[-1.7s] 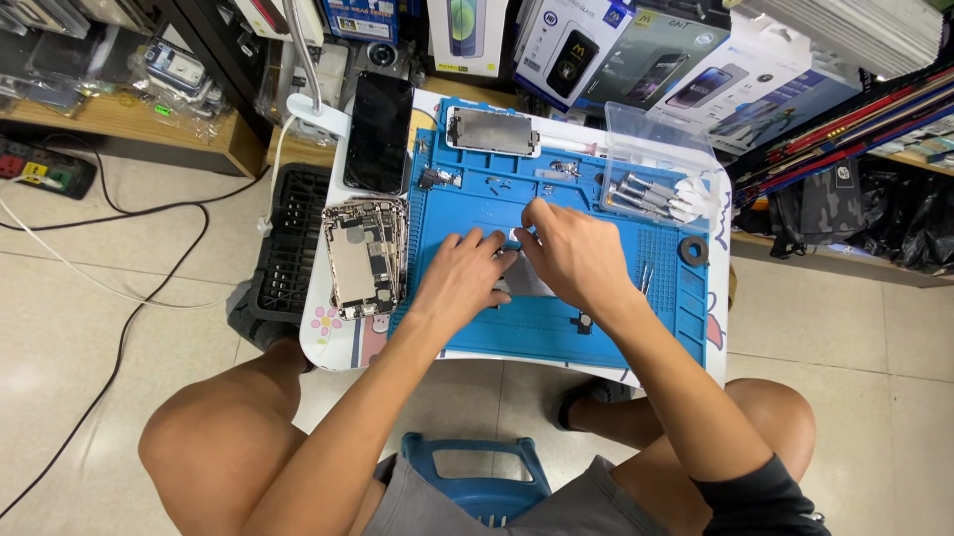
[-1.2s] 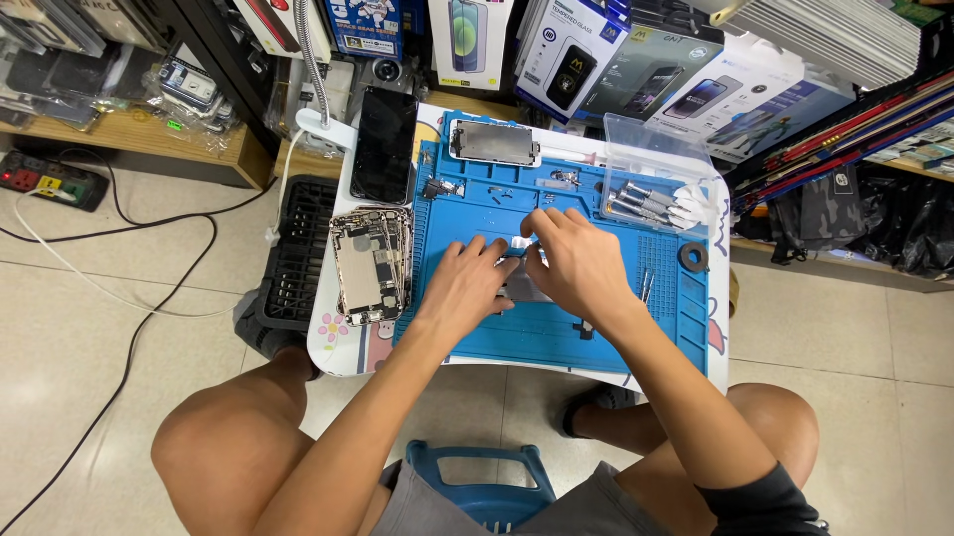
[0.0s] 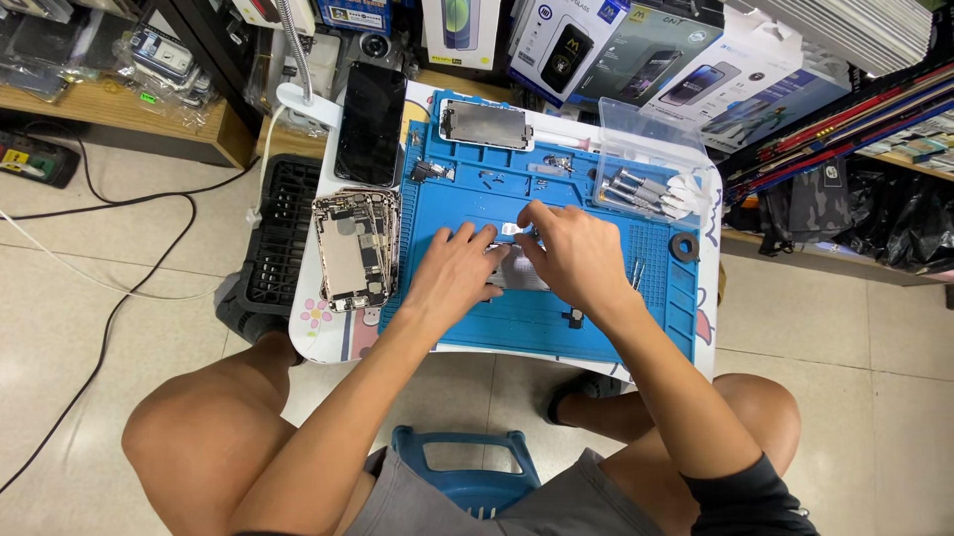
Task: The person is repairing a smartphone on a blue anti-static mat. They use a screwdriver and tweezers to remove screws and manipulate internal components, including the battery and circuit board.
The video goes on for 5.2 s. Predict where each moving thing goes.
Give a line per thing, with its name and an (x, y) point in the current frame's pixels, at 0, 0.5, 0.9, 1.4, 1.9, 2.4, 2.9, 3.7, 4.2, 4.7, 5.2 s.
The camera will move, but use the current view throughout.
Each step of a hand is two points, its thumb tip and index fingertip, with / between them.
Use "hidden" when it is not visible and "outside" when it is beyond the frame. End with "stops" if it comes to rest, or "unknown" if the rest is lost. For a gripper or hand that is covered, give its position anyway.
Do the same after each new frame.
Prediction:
light blue precision screwdriver: (526, 234) (527, 238) (548, 238) (672, 296) (622, 313) (590, 322) (586, 325) (574, 338) (579, 352) (573, 355) (568, 366)
metal tweezers: (637, 275) (637, 275) (637, 275) (637, 275) (637, 275) (637, 275) (637, 275) (637, 275) (642, 276) (676, 286) (690, 292)
left hand: (498, 292)/(499, 251) (498, 292)/(501, 251) (497, 292)/(501, 251) (495, 292)/(500, 257) (567, 293)/(570, 277) (579, 316)/(581, 289) (570, 317)/(573, 292) (561, 317)/(562, 297) (563, 320)/(564, 302) (562, 319)/(564, 304) (559, 324)/(562, 312)
right hand: (531, 238)/(528, 230) (538, 244)/(529, 234) (549, 241)/(545, 232) (662, 285)/(663, 282) (626, 318)/(619, 308) (593, 326)/(584, 317) (585, 330)/(575, 321) (567, 342)/(566, 327) (633, 289)/(653, 268) (683, 303)/(679, 279) (673, 285)/(673, 283)

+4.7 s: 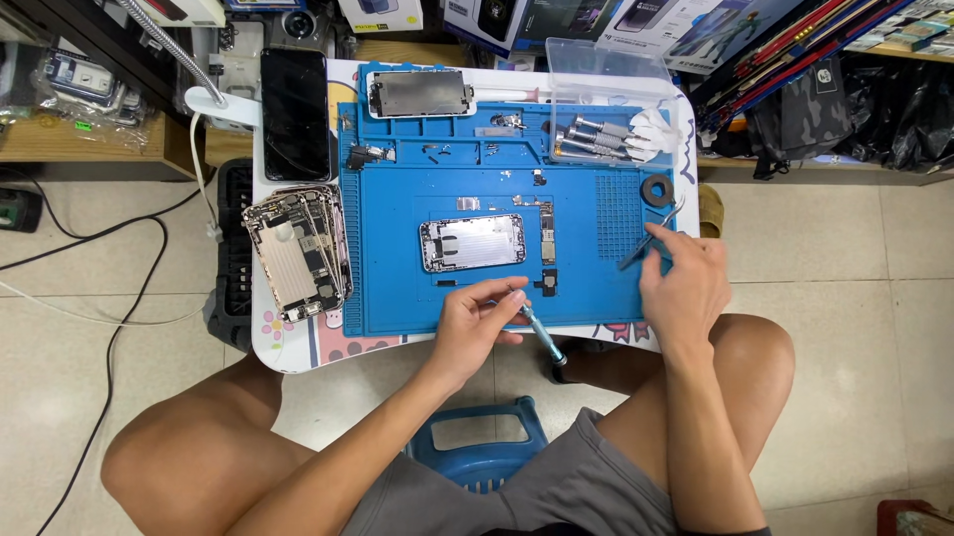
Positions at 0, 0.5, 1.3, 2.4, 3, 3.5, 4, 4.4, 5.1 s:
light blue precision screwdriver: (541, 332) (538, 345) (541, 359) (541, 362) (541, 356) (544, 358) (541, 362) (541, 364) hidden
metal tweezers: (647, 241) (661, 245) (593, 317) (585, 317) (649, 240) (627, 238) (625, 236) (626, 237) (634, 238)
left hand: (524, 298)/(527, 279) (522, 303)/(526, 288) (537, 318)/(543, 304) (538, 319)/(543, 304) (533, 315)/(538, 302) (536, 319)/(541, 307) (535, 321)/(539, 311) (535, 322)/(538, 311) (494, 282)/(507, 286)
right hand: (658, 257)/(651, 232) (644, 240)/(644, 238) (555, 309)/(552, 302) (552, 308)/(547, 308) (628, 224)/(617, 228) (609, 222)/(599, 229) stops

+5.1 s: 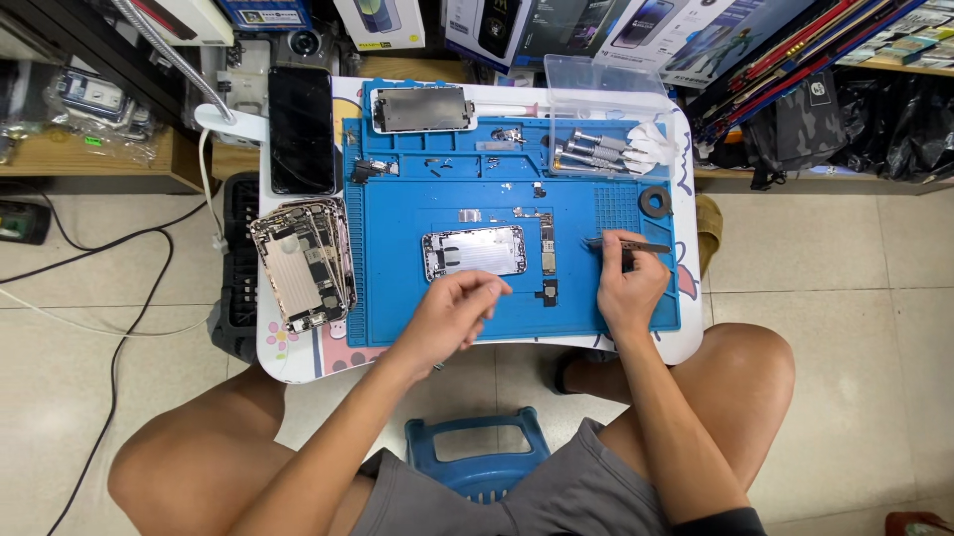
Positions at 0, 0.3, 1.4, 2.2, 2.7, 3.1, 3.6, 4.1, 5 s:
metal tweezers: (632, 246) (600, 249) (514, 236) (522, 236) (642, 249) (626, 244) (623, 248) (624, 249) (631, 244)
left hand: (495, 289)/(507, 293) (457, 270)/(458, 254) (462, 272)/(463, 243) stops
right hand: (613, 230)/(600, 236) (572, 238)/(566, 235) (493, 232)/(489, 233) (503, 233)/(497, 235) (622, 240)/(612, 246) (612, 238)/(604, 246) (609, 242)/(605, 254) (609, 243)/(603, 251) (619, 236)/(609, 249)

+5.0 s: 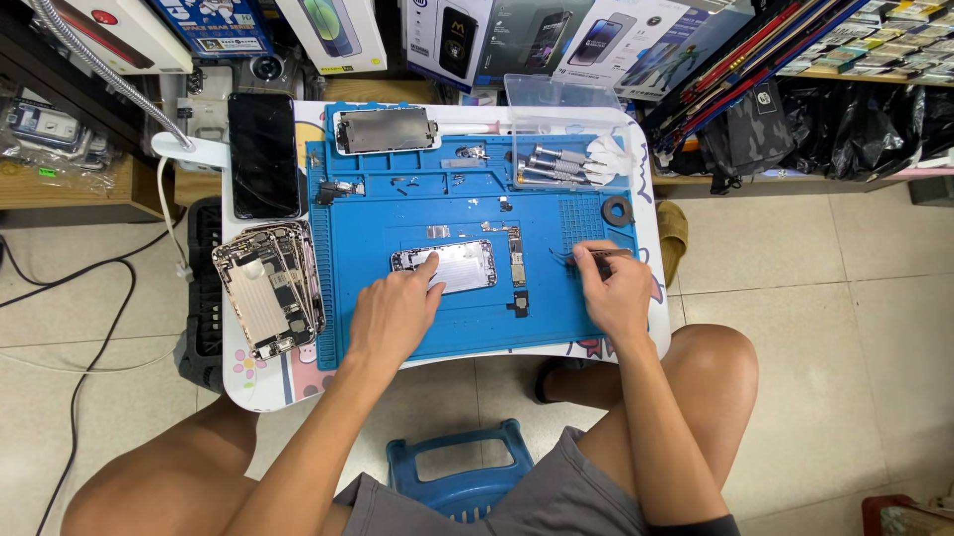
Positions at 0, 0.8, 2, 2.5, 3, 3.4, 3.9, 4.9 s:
metal tweezers: (595, 253) (593, 253) (586, 246) (583, 246) (596, 246) (628, 245) (622, 245) (626, 238)
left hand: (438, 288)/(437, 260) (437, 288)/(436, 261) (436, 289)/(436, 262) (437, 289)/(436, 260) (434, 289)/(434, 261) (436, 287)/(434, 260) (437, 288)/(435, 259) (443, 273)/(469, 276)
right hand: (582, 245)/(574, 258) (580, 247)/(575, 258) (576, 238)/(569, 245) (575, 238)/(567, 245) (583, 235)/(576, 226) (624, 245)/(619, 227) (612, 260)/(611, 239) (597, 254)/(601, 237)

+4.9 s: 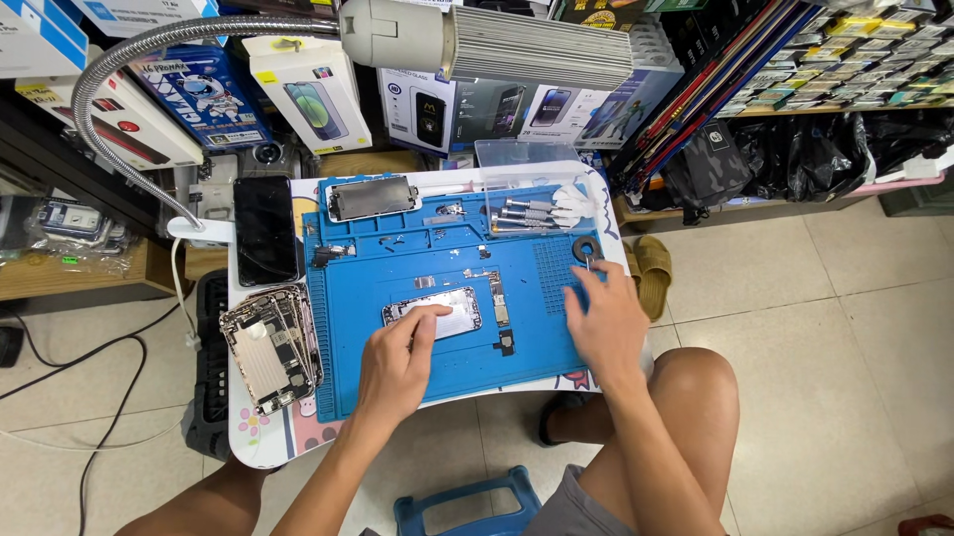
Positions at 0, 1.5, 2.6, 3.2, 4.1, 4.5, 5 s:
light blue precision screwdriver: hidden (452, 377) (464, 384) (477, 350) (593, 311) (589, 326) (575, 335)
left hand: (427, 316)/(452, 317) (433, 348)/(474, 347) (438, 346)/(480, 345) (392, 323)/(429, 305) (367, 306)/(367, 323) (371, 318)/(365, 304) (409, 340)/(378, 300)
right hand: (570, 288)/(572, 273) (460, 377)/(459, 404) (453, 385)/(464, 396) (483, 353)/(477, 365) (626, 294)/(584, 302) (616, 294)/(581, 307) (601, 308)/(558, 313)

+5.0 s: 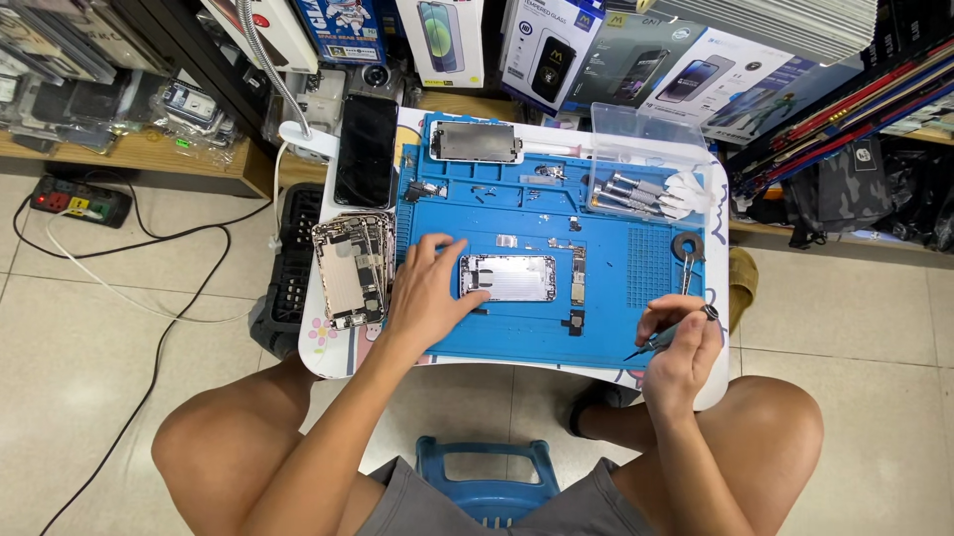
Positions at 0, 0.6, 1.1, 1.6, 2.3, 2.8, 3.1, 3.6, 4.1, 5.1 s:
light blue precision screwdriver: (666, 335) (655, 338) (651, 336) (649, 339) (646, 338) (640, 340) (624, 338) (598, 325) (594, 326) (589, 327)
left hand: (486, 295)/(462, 247) (474, 272)/(470, 259) (476, 271)/(470, 258) (478, 281)/(470, 260) (478, 279)/(472, 254) (482, 269)/(490, 258) (486, 279)/(494, 268) (478, 279)/(491, 262) (472, 276)/(488, 266) (482, 284)/(490, 266)
right hand: (706, 314)/(652, 307) (686, 320)/(636, 312) (682, 315)/(633, 310) (675, 318)/(628, 313) (674, 317)/(628, 312) (668, 316)/(620, 312) (654, 315)/(607, 311) (621, 311)/(591, 310) (617, 310)/(587, 311) (608, 314)/(581, 313)

